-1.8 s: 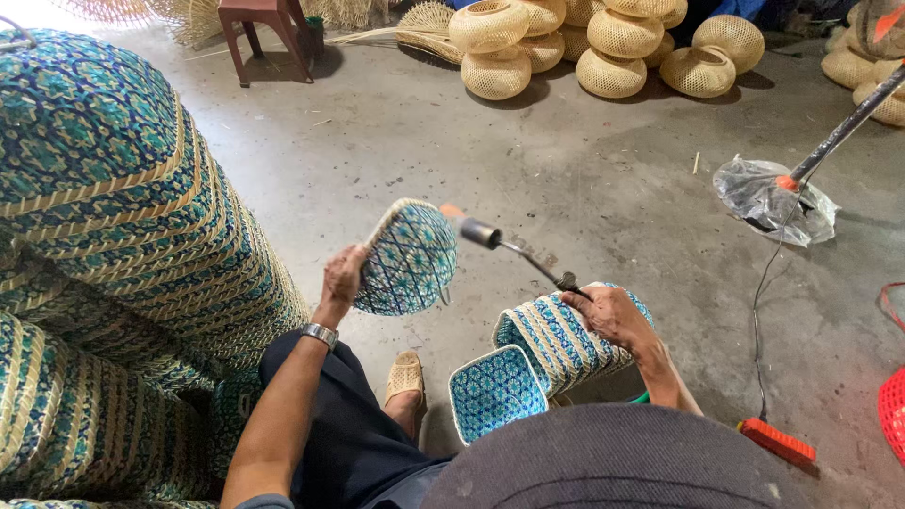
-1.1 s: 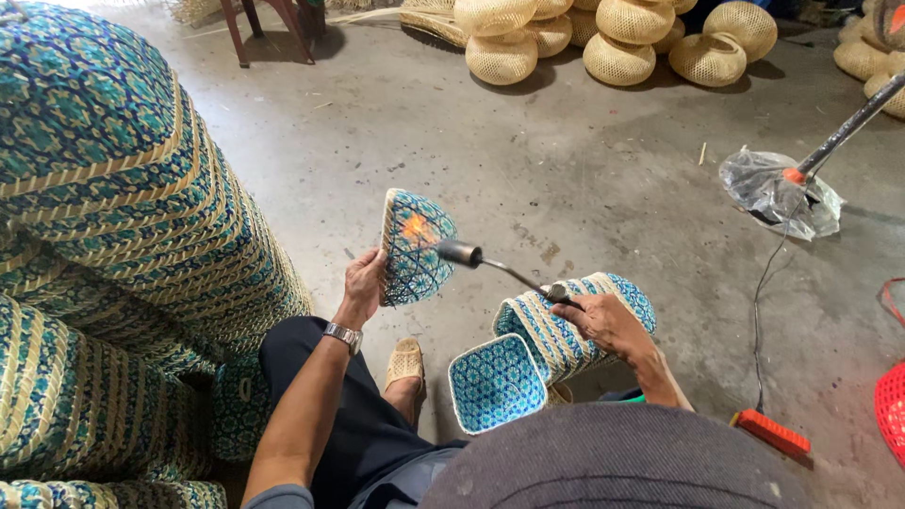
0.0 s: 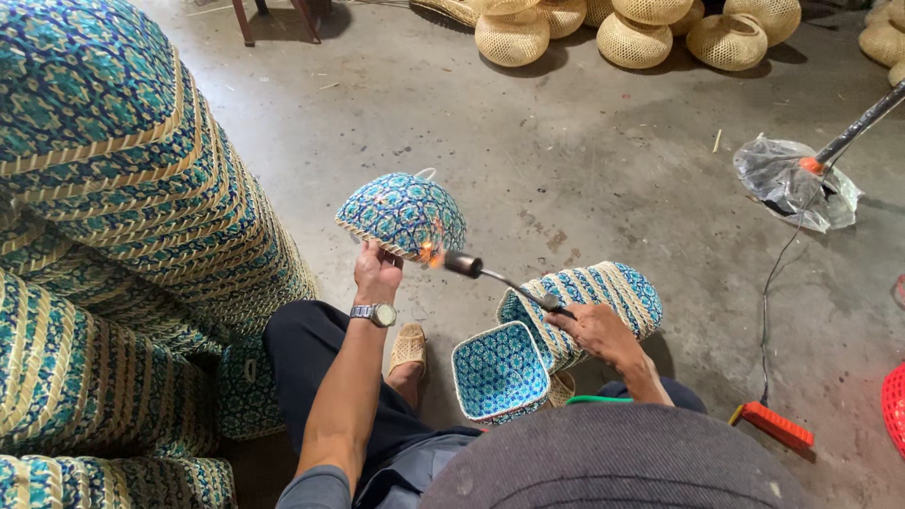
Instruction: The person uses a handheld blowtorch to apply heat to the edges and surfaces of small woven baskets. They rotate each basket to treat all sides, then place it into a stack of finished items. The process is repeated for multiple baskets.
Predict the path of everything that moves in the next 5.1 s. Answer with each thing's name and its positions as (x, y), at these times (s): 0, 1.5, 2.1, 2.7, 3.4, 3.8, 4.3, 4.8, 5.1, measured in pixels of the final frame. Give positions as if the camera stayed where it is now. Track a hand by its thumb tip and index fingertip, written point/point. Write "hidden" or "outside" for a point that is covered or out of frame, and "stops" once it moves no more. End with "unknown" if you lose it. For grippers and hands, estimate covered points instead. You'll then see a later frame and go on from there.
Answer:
handheld gas blowtorch: (508, 283) (537, 265) (560, 237) (545, 246) (559, 218) (550, 203) (535, 218) (574, 206) (581, 198)
small blue woven basket: (402, 218) (405, 188) (414, 201) (400, 199) (422, 195) (440, 208) (449, 214) (473, 233) (486, 256)
left hand: (373, 240)/(372, 230) (345, 204)/(353, 196) (351, 202)/(361, 194) (405, 234)/(408, 225) (409, 271)/(419, 256) (425, 278)/(431, 270) (438, 281)/(446, 270) (486, 303)/(495, 284) (511, 321)/(498, 285)
right hand: (551, 315)/(564, 324) (574, 314)/(581, 334) (597, 292)/(604, 318) (584, 291)/(594, 303) (588, 256)/(610, 270) (579, 240)/(597, 254) (566, 257)/(584, 272) (542, 269)/(549, 287) (561, 260)/(565, 275)

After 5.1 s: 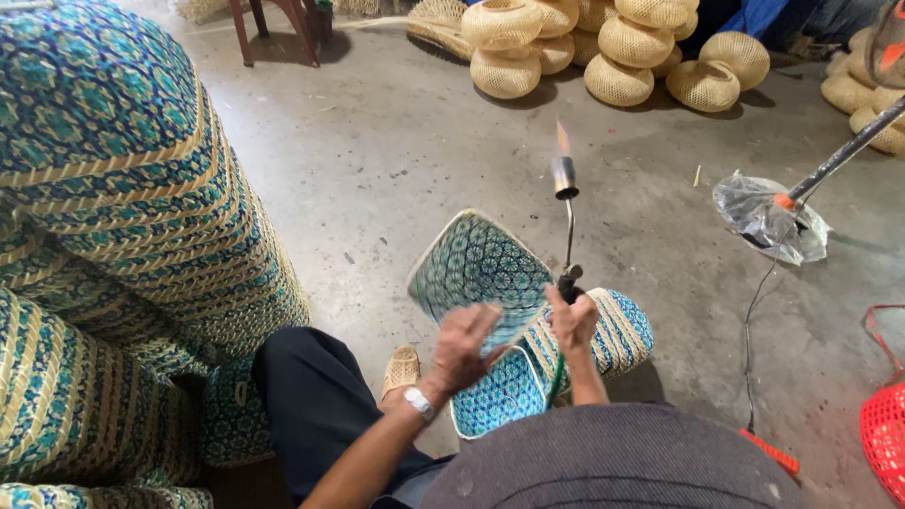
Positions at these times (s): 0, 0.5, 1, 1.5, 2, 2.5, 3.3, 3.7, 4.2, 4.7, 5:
handheld gas blowtorch: (570, 226) (525, 242) (471, 308) (455, 293) (456, 279) (457, 271) (506, 259) (504, 282) (485, 301) (498, 296) (526, 291)
small blue woven basket: (478, 279) (495, 365) (458, 288) (438, 275) (435, 279) (428, 267) (423, 262) (422, 254) (432, 246) (430, 241) (411, 236)
left hand: (502, 344)/(489, 307) (440, 348)/(446, 339) (406, 322)/(410, 315) (396, 315)/(396, 307) (399, 315)/(394, 305) (396, 308)/(388, 301) (390, 308)/(381, 291) (394, 302)/(381, 286) (402, 294)/(379, 279) (396, 292)/(384, 280) (375, 284)/(368, 274)
right hand: (550, 285)/(553, 299) (534, 300)/(548, 302) (498, 351)/(514, 351) (487, 327)/(499, 331) (491, 318)/(502, 320) (492, 319)/(502, 321) (531, 295)/(547, 303) (535, 308)/(552, 314) (514, 331)/(530, 338) (532, 345)/(530, 340) (558, 338)/(569, 343)

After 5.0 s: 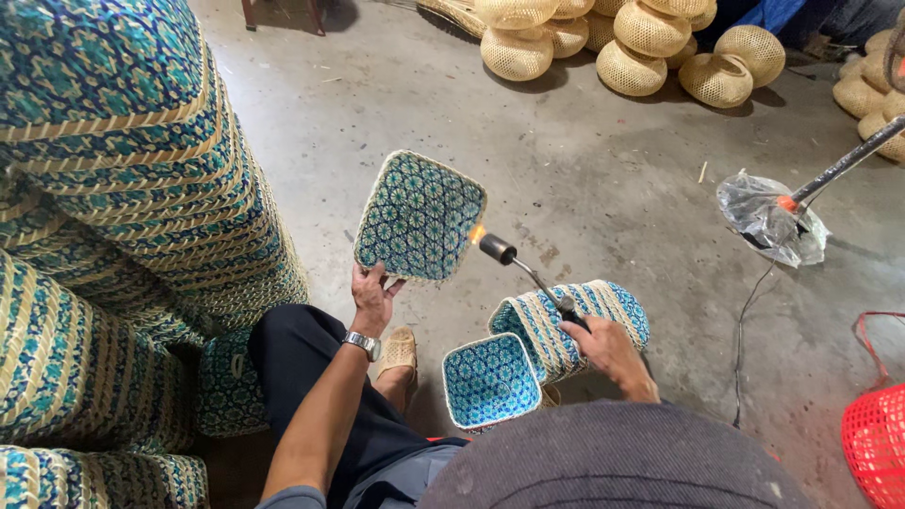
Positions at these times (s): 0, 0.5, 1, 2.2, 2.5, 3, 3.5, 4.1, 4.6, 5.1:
handheld gas blowtorch: (534, 279) (467, 280) (541, 287) (543, 268) (503, 286) (517, 288) (575, 261) (561, 249) (544, 247) (523, 249)
small blue woven basket: (420, 216) (461, 256) (425, 248) (448, 321) (412, 278) (411, 234) (354, 187) (223, 380) (196, 368) (213, 372)
left hand: (382, 263)/(374, 253) (394, 254)/(404, 258) (368, 254)/(368, 249) (453, 304)/(446, 298) (390, 247)/(392, 253) (347, 224)/(360, 219) (262, 212)/(287, 193) (151, 434)/(169, 405) (140, 423)/(159, 402) (151, 414)/(170, 409)
right hand: (564, 326)/(574, 333) (510, 312)/(509, 307) (576, 342)/(571, 334) (563, 321)/(556, 334) (546, 329)/(548, 353) (549, 329)/(550, 355) (569, 295)/(559, 302) (563, 290)/(556, 298) (565, 300)/(559, 305) (548, 300)/(548, 311)

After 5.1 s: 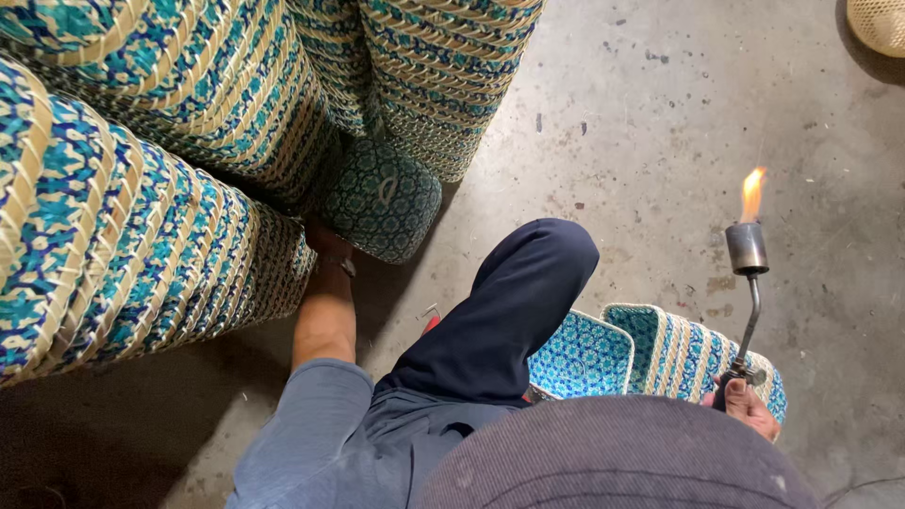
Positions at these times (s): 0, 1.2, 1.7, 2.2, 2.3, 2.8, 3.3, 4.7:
handheld gas blowtorch: (754, 308) (718, 299) (797, 338) (802, 373) (800, 375) (813, 408) (817, 378) (774, 329)
small blue woven basket: (379, 199) (400, 207) stops
small blue woven basket: (581, 358) (581, 358) (581, 358) (560, 350) (552, 353) (619, 270) (680, 97) (675, 66)
left hand: (317, 196)/(328, 197) (422, 210)/(382, 166) (549, 232)/(547, 194) (529, 401)/(529, 395) (526, 393)/(526, 391) (596, 240)/(596, 244) (583, 106)/(616, 98) (575, 85)/(614, 76)
right hand: (736, 381)/(719, 384) (711, 369)/(693, 386) (741, 395)/(733, 407) (743, 409)/(725, 420) (739, 413)/(722, 422) (738, 441)/(721, 451) (746, 415)/(732, 424) (763, 424)/(729, 436)

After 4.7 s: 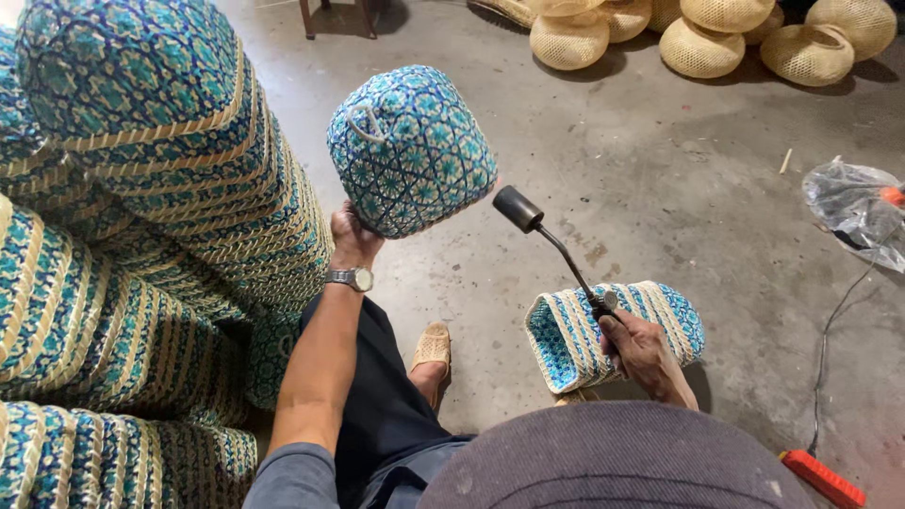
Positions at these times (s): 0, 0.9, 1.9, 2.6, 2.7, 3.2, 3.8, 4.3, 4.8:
handheld gas blowtorch: (566, 256) (587, 248) (578, 280) (580, 257) (571, 260) (549, 271) (562, 271) (580, 284) (590, 245)
small blue woven basket: (412, 150) (425, 202) (432, 221) (447, 223) (455, 225) (451, 225) (435, 210) (444, 198) (459, 228)
left hand: (354, 197)/(374, 177) (360, 170)/(375, 170) (395, 189)/(400, 188) (402, 216)/(412, 215) (416, 225)/(425, 223) (430, 233)/(433, 223) (399, 225)/(406, 214) (384, 206)/(394, 199) (424, 205)/(432, 203)
right hand: (608, 320)/(605, 346) (637, 308)/(637, 340) (625, 319)/(617, 338) (629, 309)/(621, 328) (624, 305)/(613, 318) (596, 311)/(588, 308) (601, 318)/(597, 332) (628, 324)/(629, 352) (646, 288)/(648, 317)

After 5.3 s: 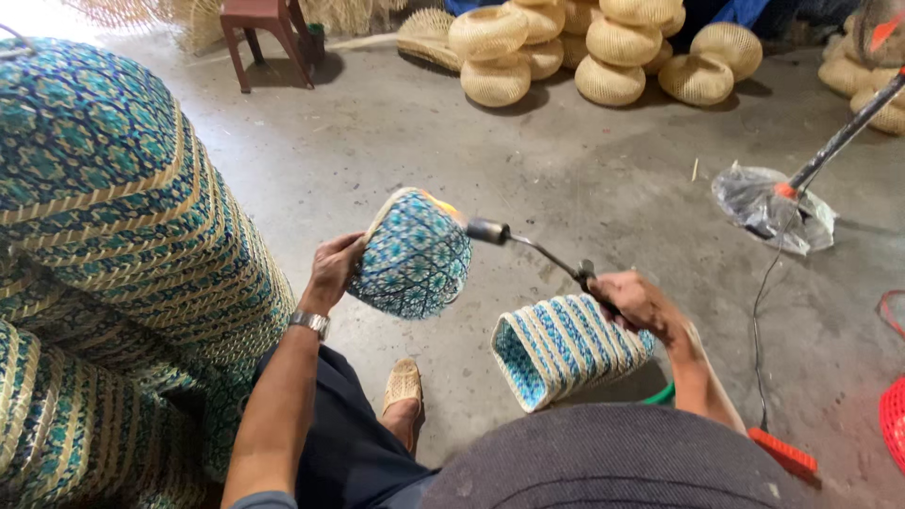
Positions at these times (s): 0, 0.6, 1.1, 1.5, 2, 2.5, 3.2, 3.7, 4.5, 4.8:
handheld gas blowtorch: (544, 252) (495, 281) (515, 275) (523, 279) (533, 243) (506, 230) (549, 243) (545, 244) (460, 307) (444, 319)
small blue woven basket: (410, 253) (404, 231) (377, 224) (390, 221) (412, 240) (436, 251) (456, 274) (490, 351) (434, 299) (428, 296)
left hand: (361, 239)/(371, 235) (374, 241)/(377, 232) (383, 283)/(399, 265) (389, 294)/(398, 278) (400, 311)/(409, 296) (422, 319)/(429, 308) (476, 344)/(487, 321) (429, 347)/(403, 313) (408, 331)/(404, 325) (404, 328)/(393, 314)
right hand: (592, 283)/(600, 311) (553, 313)/(546, 314) (560, 314)/(555, 311) (565, 310)/(561, 308) (568, 274)/(575, 284) (539, 260)/(544, 265) (516, 301)/(525, 321) (542, 306)/(557, 311) (488, 347)/(493, 346) (478, 354)/(486, 354)

